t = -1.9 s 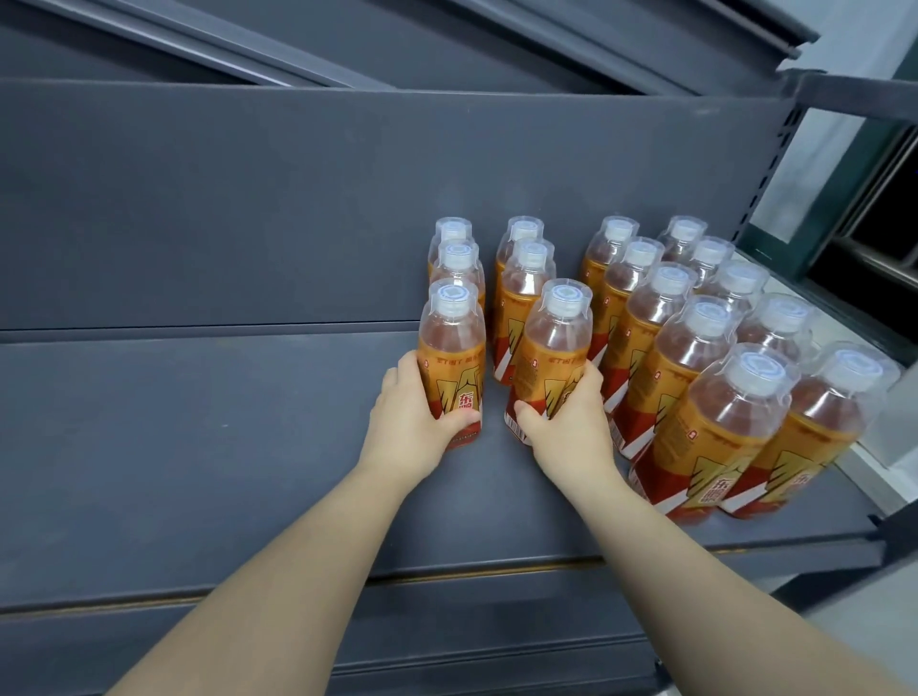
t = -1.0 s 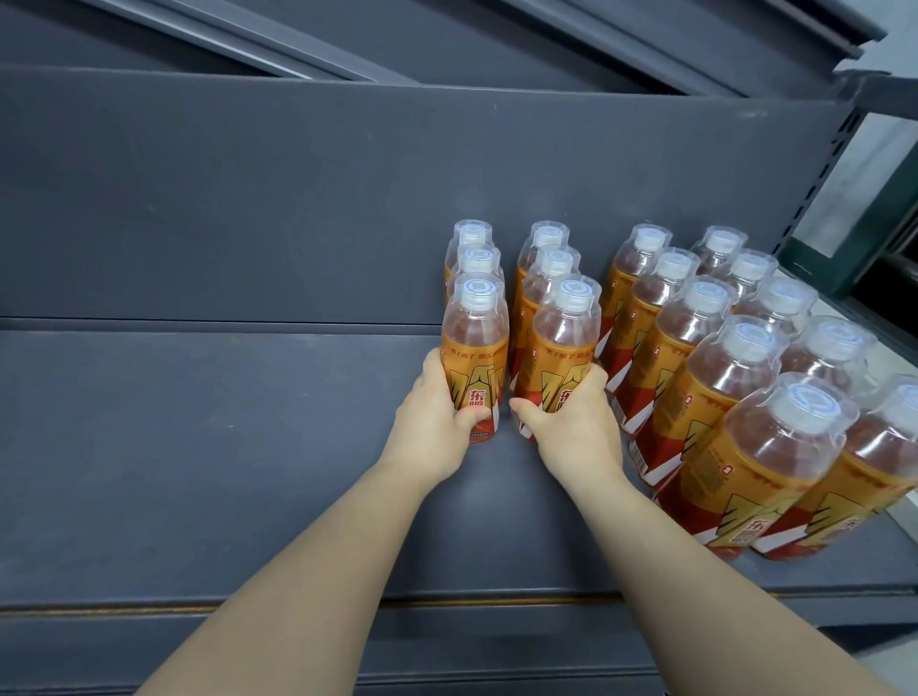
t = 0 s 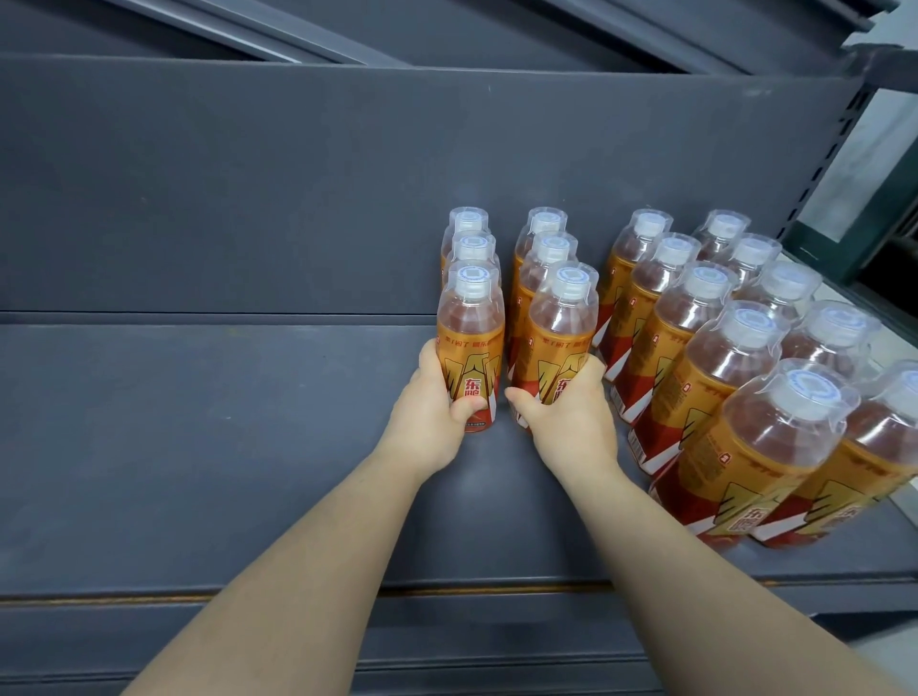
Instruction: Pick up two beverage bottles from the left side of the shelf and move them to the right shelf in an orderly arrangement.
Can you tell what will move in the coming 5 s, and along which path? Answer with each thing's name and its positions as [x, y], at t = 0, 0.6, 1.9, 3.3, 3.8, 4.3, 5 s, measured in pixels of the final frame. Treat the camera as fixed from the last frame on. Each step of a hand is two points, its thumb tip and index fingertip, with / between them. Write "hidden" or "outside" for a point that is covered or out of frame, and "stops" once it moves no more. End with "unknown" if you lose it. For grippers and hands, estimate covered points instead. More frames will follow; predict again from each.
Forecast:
left hand: [484, 393]/[450, 340] [455, 414]/[413, 373] outside unknown
right hand: [510, 384]/[571, 356] [521, 426]/[539, 422] outside outside unknown

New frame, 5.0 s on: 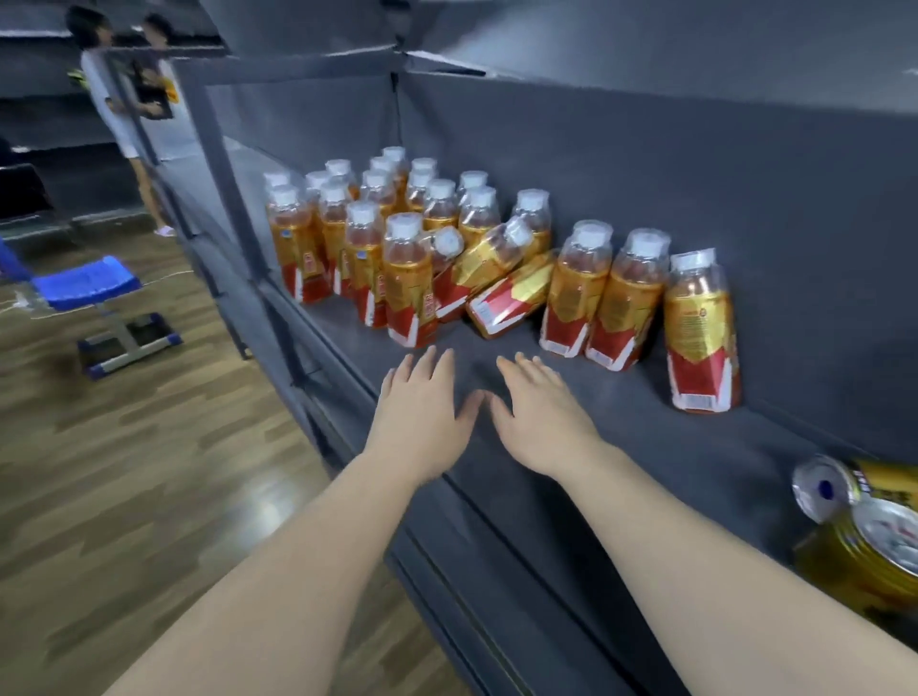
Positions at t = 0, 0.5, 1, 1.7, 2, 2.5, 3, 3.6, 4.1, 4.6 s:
orange energy drink bottle: [630, 299] [630, 299] [630, 299] [643, 291] [659, 296] [653, 295] [659, 299] [651, 309] [646, 332] [656, 464]
orange energy drink bottle: [700, 332] [700, 332] [700, 323] [713, 328] [748, 346] [744, 350] [747, 352] [739, 356] [741, 390] [785, 567]
left hand: [480, 386]/[447, 343] [616, 361]/[602, 315] [637, 342]/[605, 291] [651, 336]/[612, 290] [661, 339]/[621, 291] [660, 329]/[621, 291] [673, 337]/[625, 292] [669, 341]/[623, 304] [664, 371]/[621, 318] [670, 531]/[627, 432]
right hand: [487, 388]/[501, 350] [645, 370]/[677, 339] [678, 366]/[768, 336] [676, 358]/[752, 337] [687, 361]/[765, 356] [688, 364]/[766, 357] [681, 356]/[767, 359] [679, 361]/[756, 359] [671, 395]/[757, 396] [675, 550]/[817, 578]

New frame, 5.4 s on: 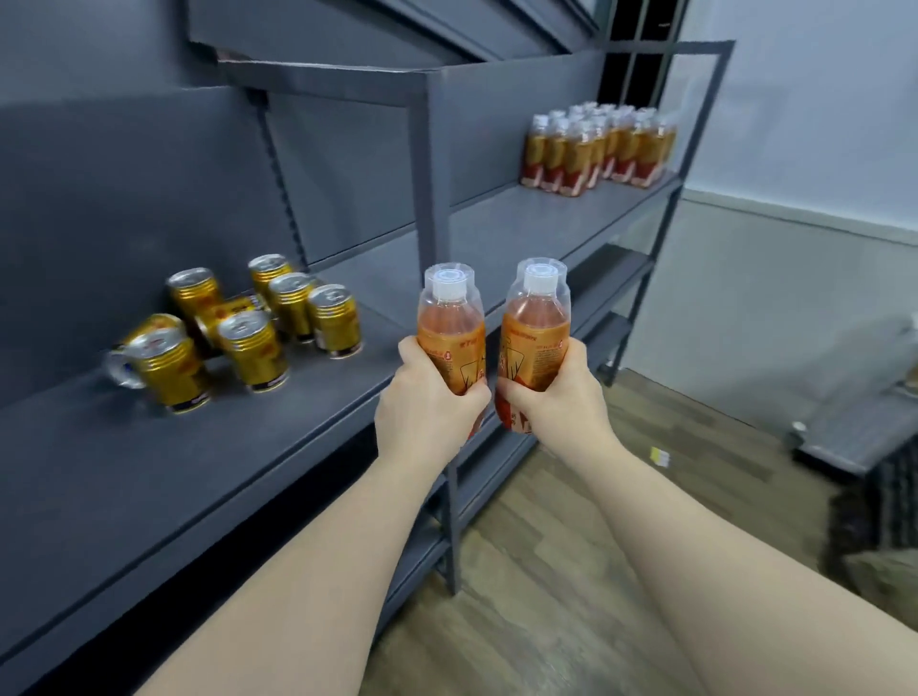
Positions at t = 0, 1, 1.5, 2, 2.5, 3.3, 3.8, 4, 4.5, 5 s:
orange energy drink bottle: [453, 344] [725, 291] [769, 257] [768, 202] [756, 182] [665, 150] [615, 154] [611, 158] [608, 160] [604, 161]
orange energy drink bottle: [534, 343] [815, 308] [855, 268] [832, 210] [808, 187] [704, 151] [639, 150] [628, 155] stops
left hand: [488, 369]/[428, 343] [745, 318]/[696, 286] [788, 281]/[742, 254] [783, 222]/[747, 199] [769, 197]/[735, 181] [676, 162]/[646, 154] [625, 164]/[598, 159] [618, 168]/[595, 164] [617, 173]/[589, 167] [610, 177]/[588, 170]
right hand: [499, 376]/[542, 345] [761, 330]/[814, 320] [807, 290]/[853, 281] [796, 230]/[834, 222] [778, 205]/[805, 196] [687, 167]/[698, 155] [630, 168]/[631, 154] [622, 171]/[619, 156] stops

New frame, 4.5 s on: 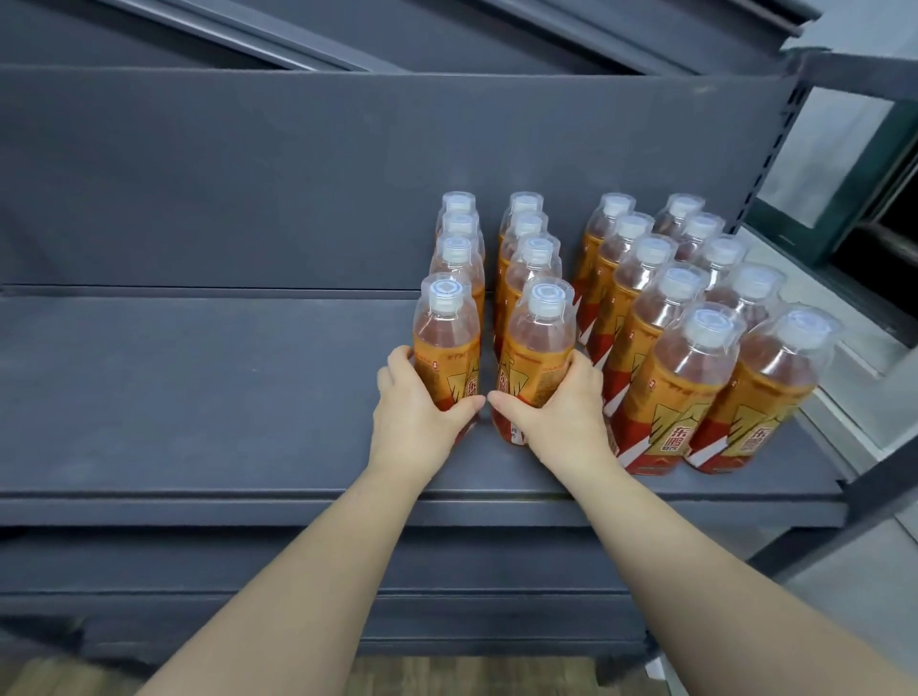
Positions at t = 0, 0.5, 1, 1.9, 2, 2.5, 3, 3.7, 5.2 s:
orange energy drink bottle: [535, 359] [541, 355] [542, 348] [540, 342] [541, 340] [541, 340] [541, 340] [541, 344] hidden
left hand: [483, 391]/[415, 344] [469, 389]/[432, 347] [470, 391]/[429, 340] [479, 386]/[432, 342] [479, 386]/[432, 343] [478, 387]/[431, 346] [479, 389]/[430, 346] [429, 411]/[379, 370] outside
right hand: [491, 391]/[562, 342] [504, 391]/[562, 342] [500, 386]/[557, 342] [502, 377]/[557, 340] [503, 378]/[557, 341] [502, 376]/[554, 342] [498, 378]/[555, 342] [466, 432]/[472, 407] outside

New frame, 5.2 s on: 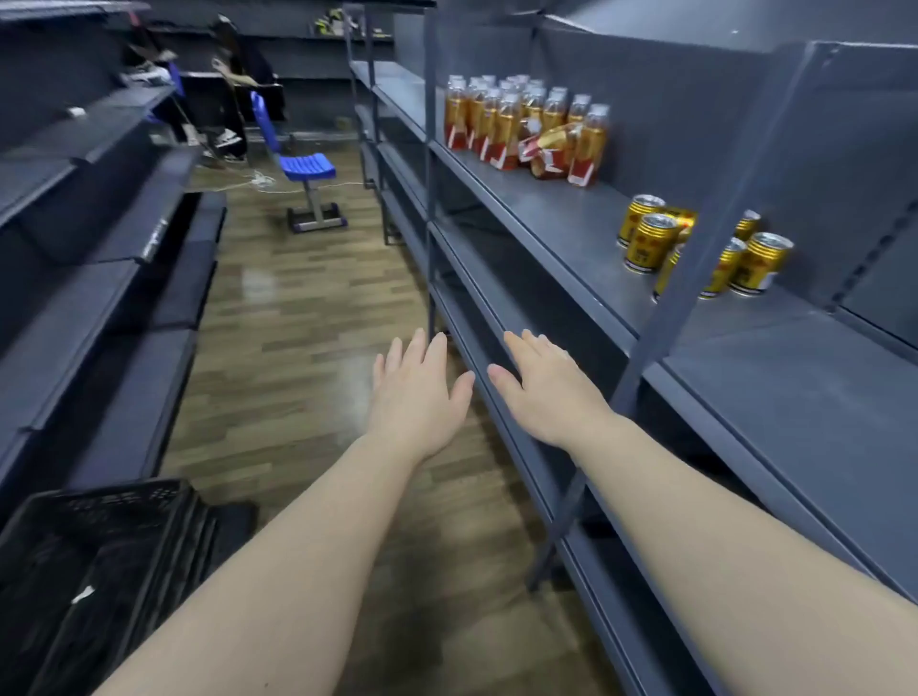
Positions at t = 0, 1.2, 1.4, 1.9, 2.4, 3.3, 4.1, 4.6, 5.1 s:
orange energy drink bottle: [489, 125] [489, 125] [489, 125] [489, 125] [489, 125] [493, 125] [493, 124] [523, 128] [566, 166]
orange energy drink bottle: [505, 132] [505, 132] [505, 132] [505, 132] [505, 132] [506, 128] [505, 128] [535, 139] [571, 176]
left hand: [466, 370]/[436, 331] [383, 219]/[369, 204] [393, 205]/[380, 192] [443, 170]/[432, 159] [482, 159]/[476, 148] [496, 141]/[484, 126] [497, 135]/[489, 126] [525, 142]/[522, 131] [559, 181]/[569, 167]
right hand: [493, 363]/[508, 329] [404, 212]/[418, 202] [410, 199]/[423, 190] [459, 162]/[470, 155] [493, 156]/[509, 149] [493, 141]/[524, 133] [496, 137]/[521, 129] [527, 148]/[556, 141] [563, 184]/[599, 180]

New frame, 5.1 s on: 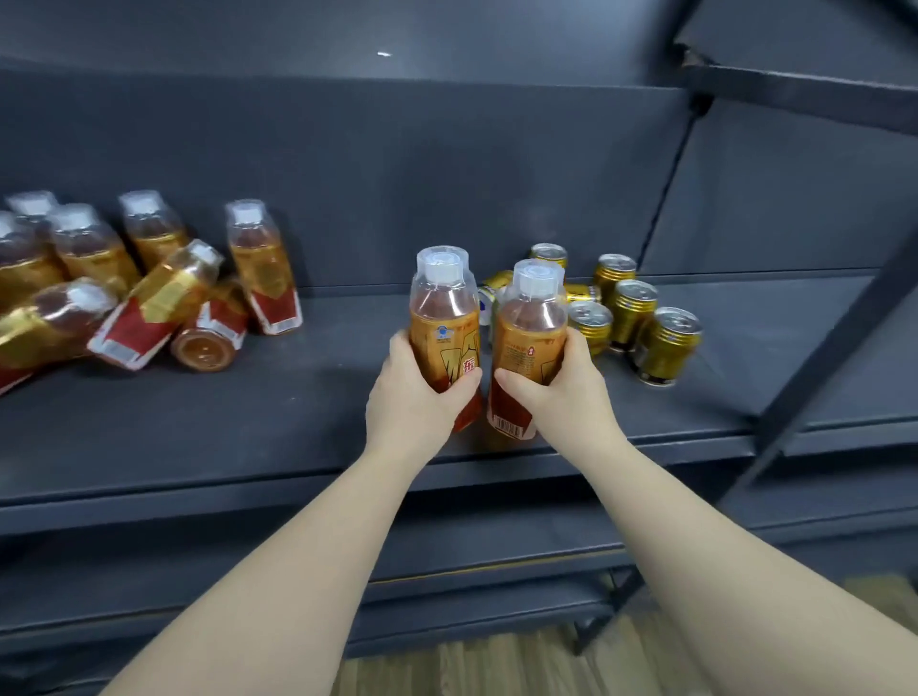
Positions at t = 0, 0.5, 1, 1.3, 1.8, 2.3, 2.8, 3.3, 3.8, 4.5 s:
orange energy drink bottle: [446, 336] [734, 392] outside outside outside outside outside outside outside outside
orange energy drink bottle: [526, 349] [838, 428] outside outside outside outside outside outside outside outside
left hand: [479, 365]/[424, 330] [766, 440]/[701, 370] outside outside outside outside outside outside outside outside
right hand: [499, 366]/[541, 322] [783, 439]/[849, 410] outside outside outside outside outside outside outside outside

